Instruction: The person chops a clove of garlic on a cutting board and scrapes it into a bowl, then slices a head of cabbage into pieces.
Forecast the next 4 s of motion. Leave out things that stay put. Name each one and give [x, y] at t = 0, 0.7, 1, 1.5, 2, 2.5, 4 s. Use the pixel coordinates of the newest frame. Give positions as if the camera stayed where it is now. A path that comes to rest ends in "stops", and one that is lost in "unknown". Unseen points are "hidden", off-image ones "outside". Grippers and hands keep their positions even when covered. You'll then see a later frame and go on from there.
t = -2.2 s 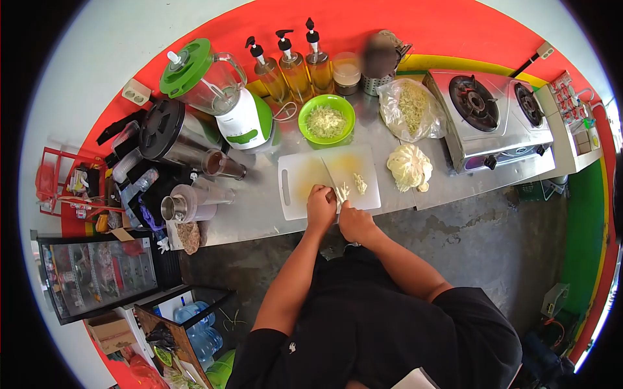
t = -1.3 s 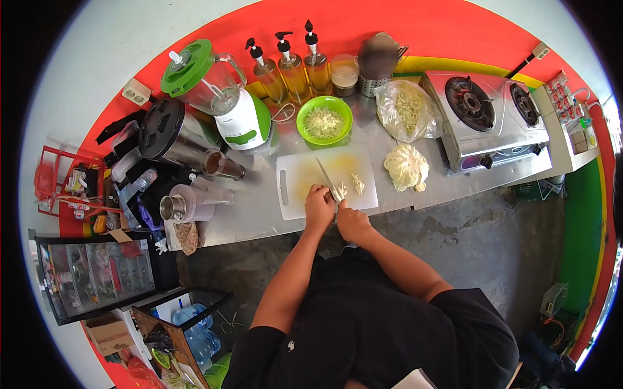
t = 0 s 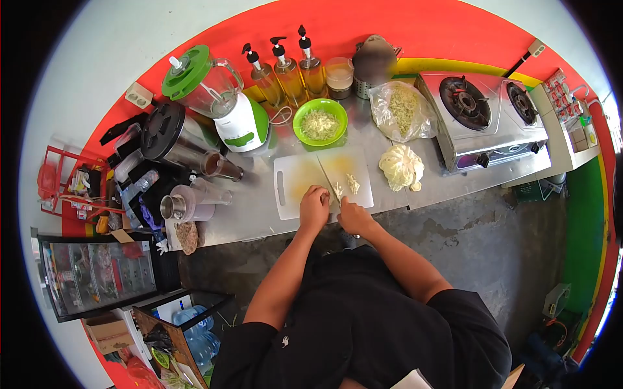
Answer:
kitchen knife: [329, 181] [331, 188] [331, 188] [332, 187] [333, 190] [344, 180] [331, 188]

